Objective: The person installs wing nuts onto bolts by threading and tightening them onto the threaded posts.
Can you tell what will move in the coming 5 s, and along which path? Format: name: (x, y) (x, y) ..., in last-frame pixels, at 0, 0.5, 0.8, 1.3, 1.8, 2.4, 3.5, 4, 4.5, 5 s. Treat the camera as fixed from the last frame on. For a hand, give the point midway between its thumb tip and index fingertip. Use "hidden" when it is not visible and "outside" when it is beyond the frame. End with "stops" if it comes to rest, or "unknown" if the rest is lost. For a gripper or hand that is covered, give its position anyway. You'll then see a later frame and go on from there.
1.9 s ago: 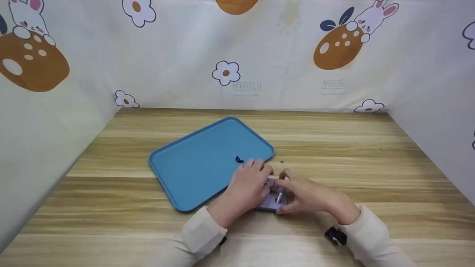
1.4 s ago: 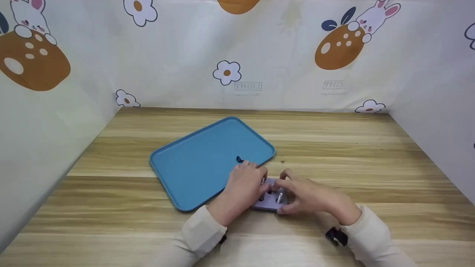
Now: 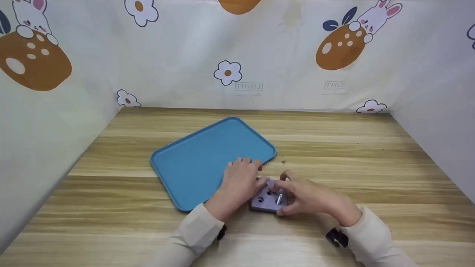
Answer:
black wing nut: (240, 160) (240, 160) (239, 163) (236, 167) (236, 170) (265, 172) (277, 189) stops
left hand: (260, 176) (238, 159) (239, 165) (231, 171) (229, 172) (260, 178) (273, 193) stops

